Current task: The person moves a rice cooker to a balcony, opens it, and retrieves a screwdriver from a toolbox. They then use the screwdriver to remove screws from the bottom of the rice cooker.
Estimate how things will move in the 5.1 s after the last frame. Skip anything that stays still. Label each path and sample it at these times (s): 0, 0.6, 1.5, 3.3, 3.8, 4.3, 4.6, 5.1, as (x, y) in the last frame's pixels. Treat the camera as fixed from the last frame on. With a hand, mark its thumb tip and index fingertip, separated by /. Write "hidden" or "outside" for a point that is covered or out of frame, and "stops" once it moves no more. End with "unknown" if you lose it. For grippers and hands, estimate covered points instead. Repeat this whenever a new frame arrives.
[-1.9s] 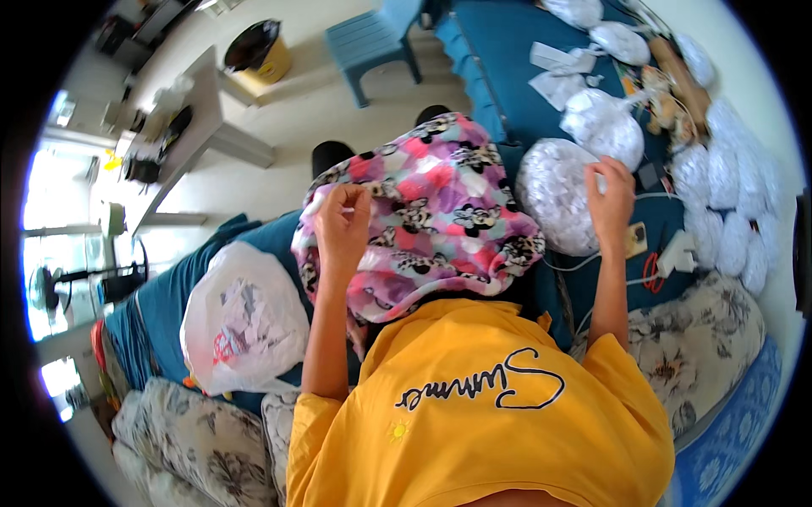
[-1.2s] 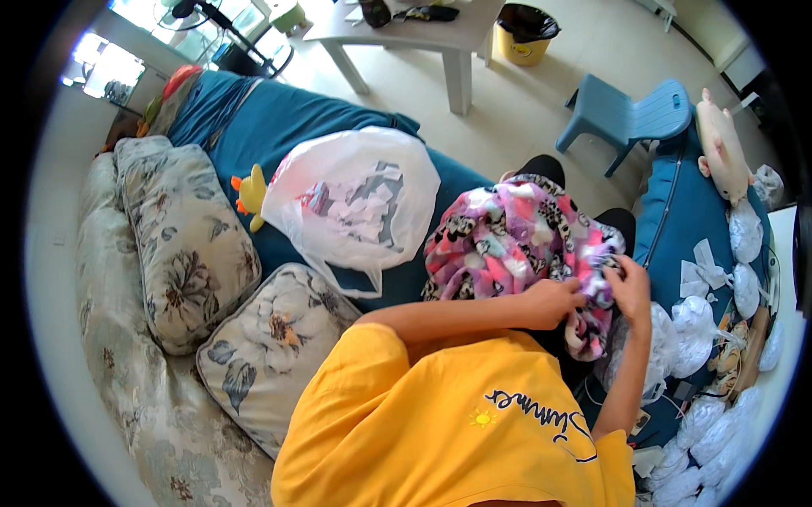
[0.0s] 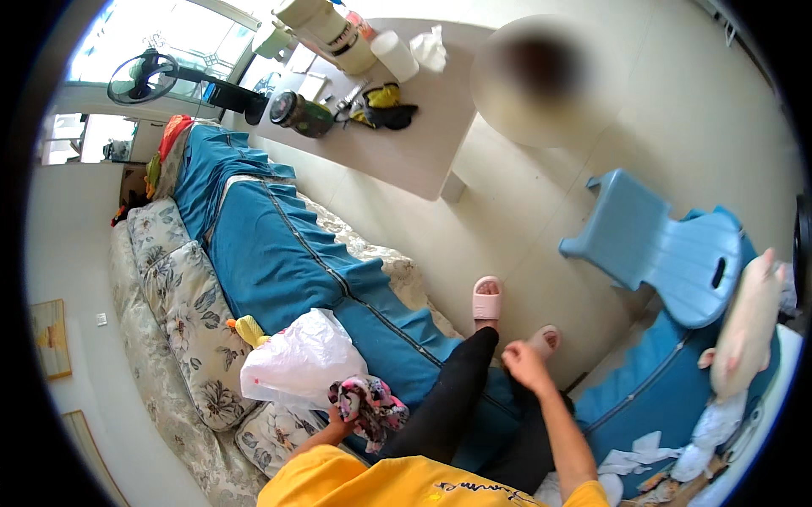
pink patterned fleece blanket: (369, 408) (360, 392) hidden hidden hidden hidden hidden hidden
left hand: (362, 422)/(357, 404) (375, 408)/(373, 412) (410, 16)/(416, 27) unknown
right hand: (506, 353)/(507, 350) (630, 370)/(618, 400) (704, 180)/(699, 191) outside outside outside outside outside

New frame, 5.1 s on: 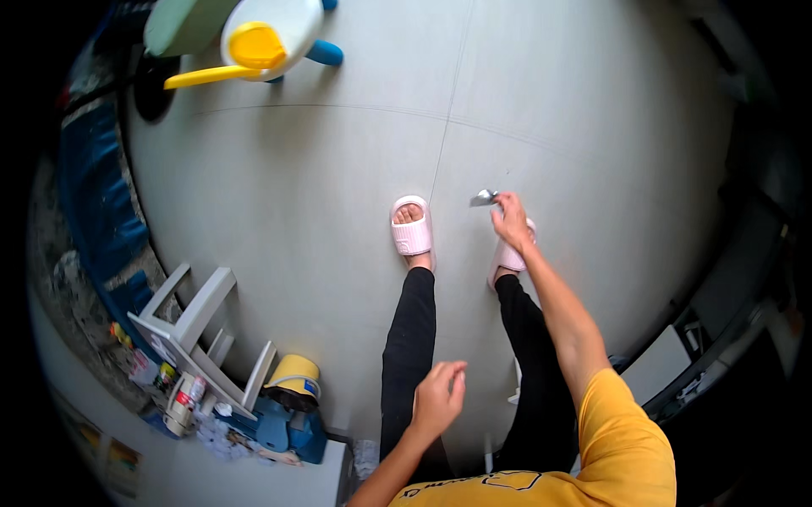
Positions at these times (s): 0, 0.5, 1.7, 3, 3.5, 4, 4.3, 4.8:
small silver wrapper: (485, 196) outside hidden hidden hidden hidden hidden hidden
left hand: (462, 375)/(463, 364) outside/(399, 495) (353, 419)/(356, 413) unknown
right hand: (497, 214)/(499, 201) outside (412, 475)/(417, 467) (726, 221)/(717, 229) (749, 76)/(745, 81) unknown

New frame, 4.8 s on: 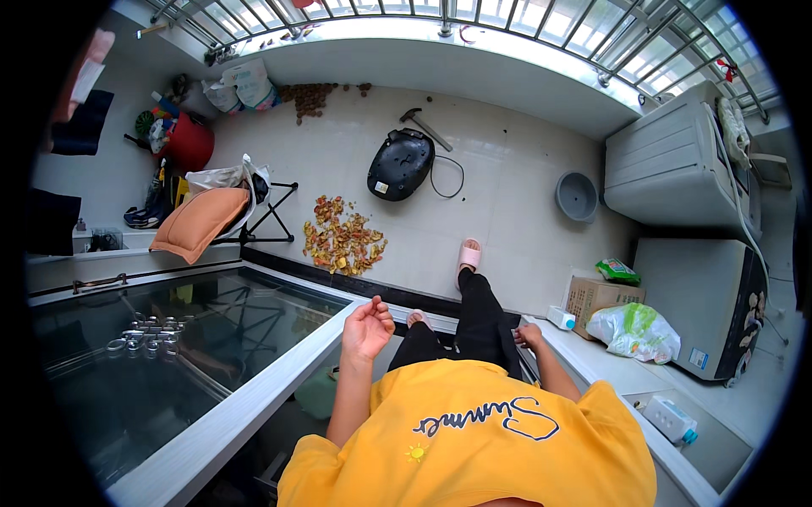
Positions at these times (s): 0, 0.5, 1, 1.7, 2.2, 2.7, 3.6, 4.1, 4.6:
black hinged electric cooker: (401, 165) (401, 165) (401, 165) (399, 167) (395, 165) (390, 159) (406, 136) (409, 129) (414, 132)
left hand: (372, 303)/(377, 299) (368, 237)/(372, 233) (370, 214)/(376, 214) (370, 212)/(382, 204) (355, 195)/(364, 187) (345, 178)/(355, 173) (377, 88)/(374, 89) (392, 80)/(383, 80) (369, 127)/(358, 129)
right hand: (518, 329)/(514, 332) (529, 186)/(526, 193) (471, 159)/(475, 162) (436, 127)/(434, 138) (423, 124)/(420, 140) (421, 122)/(418, 139) (447, 97)/(444, 94) (428, 106)/(430, 96) (445, 95)/(449, 89)

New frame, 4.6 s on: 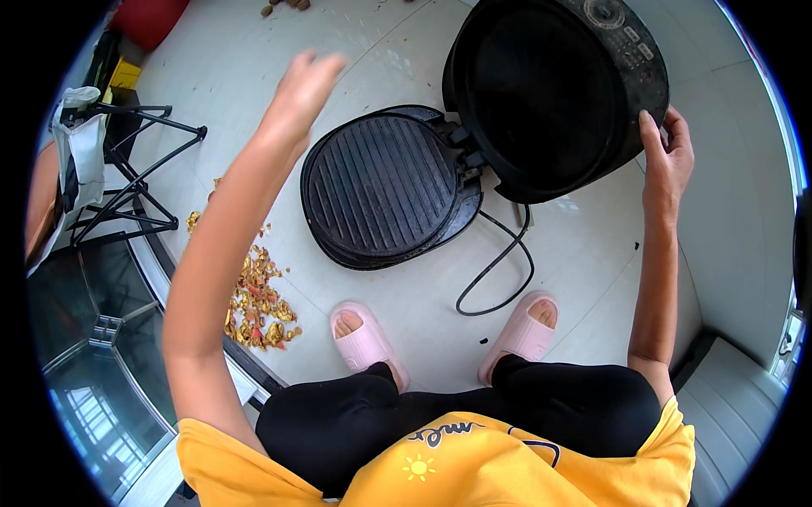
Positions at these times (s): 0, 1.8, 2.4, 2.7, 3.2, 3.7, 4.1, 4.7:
black hinged electric cooker: (476, 152) (473, 141) (477, 141) (457, 142) (457, 149) (392, 172) (403, 170) (403, 173)
left hand: (336, 63)/(314, 58) (286, 244)/(292, 242) (298, 234)/(324, 234) (308, 231)/(335, 223) (318, 221)/(338, 210) (214, 201)/(233, 195) (209, 175)/(225, 175) (214, 182)/(231, 179)
right hand: (645, 113)/(653, 102) (657, 73)/(649, 100) (659, 73)/(640, 85) (672, 83)/(666, 70) (689, 91)/(675, 85) (640, 169)/(623, 161) (608, 218)/(592, 208) (605, 206)/(579, 209)

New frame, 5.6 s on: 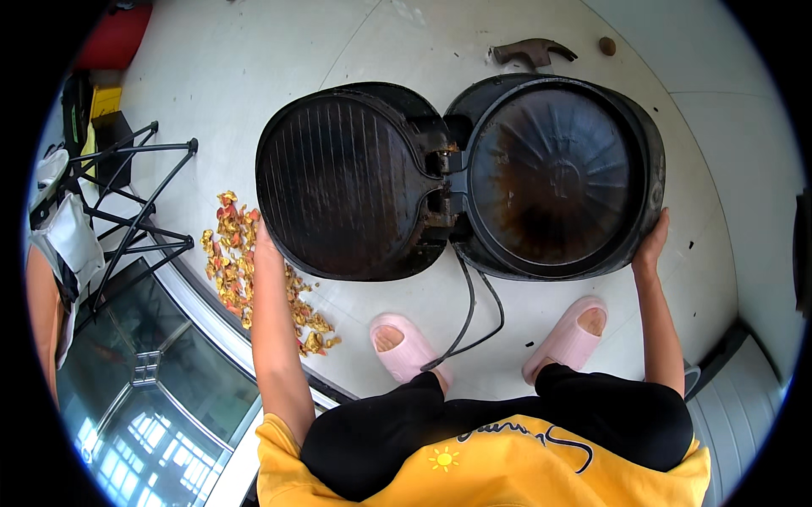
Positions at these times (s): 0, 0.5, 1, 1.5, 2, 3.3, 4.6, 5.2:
black hinged electric cooker: (454, 180) (457, 179) (458, 177) (456, 165) (453, 163) (468, 174) (426, 384) (279, 271)
left hand: (270, 201)/(283, 199) (270, 199)/(284, 197) (257, 193)/(278, 196) (252, 230)/(267, 224) (257, 258)/(274, 250) (480, 351)/(481, 340) (375, 459)/(349, 359) (209, 353)/(192, 317)
right hand: (666, 209)/(647, 199) (665, 209)/(647, 199) (664, 207)/(646, 197) (670, 207)/(638, 202) (660, 205)/(631, 200) (656, 217)/(640, 216) (519, 424)/(544, 362) (500, 242)/(478, 223)

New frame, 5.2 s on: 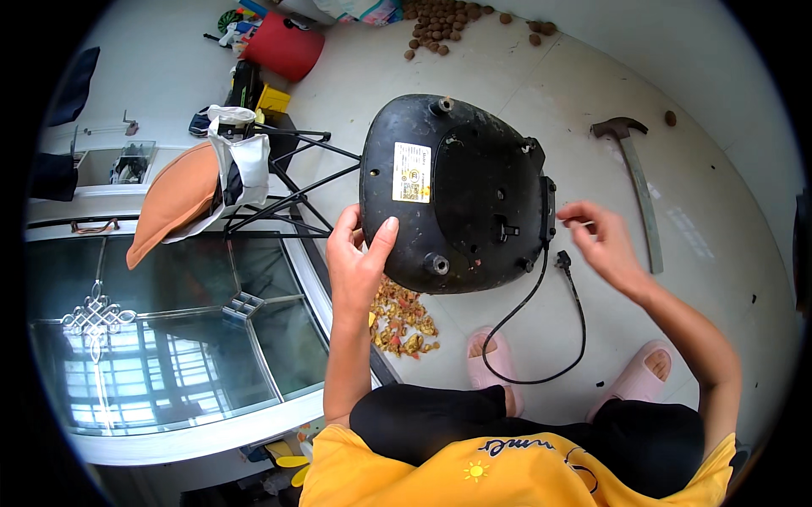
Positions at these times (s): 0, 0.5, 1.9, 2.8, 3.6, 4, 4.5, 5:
black hinged electric cooker: (454, 194) (452, 191) (438, 172) (444, 165) (450, 189) (440, 202) (462, 220) (373, 202)
left hand: (392, 220)/(383, 209) (391, 228)/(379, 211) (388, 241)/(369, 217) (387, 241)/(367, 218) (364, 250)/(351, 223) (348, 232)/(354, 216) (377, 239)/(396, 241) (431, 308)/(408, 329)
right hand: (575, 225)/(564, 215) (621, 213)/(612, 213) (593, 229)/(586, 231) (590, 232)/(585, 235) (599, 250)/(590, 252) (601, 265)/(593, 267) (692, 246)/(685, 250) (643, 335)/(659, 365)

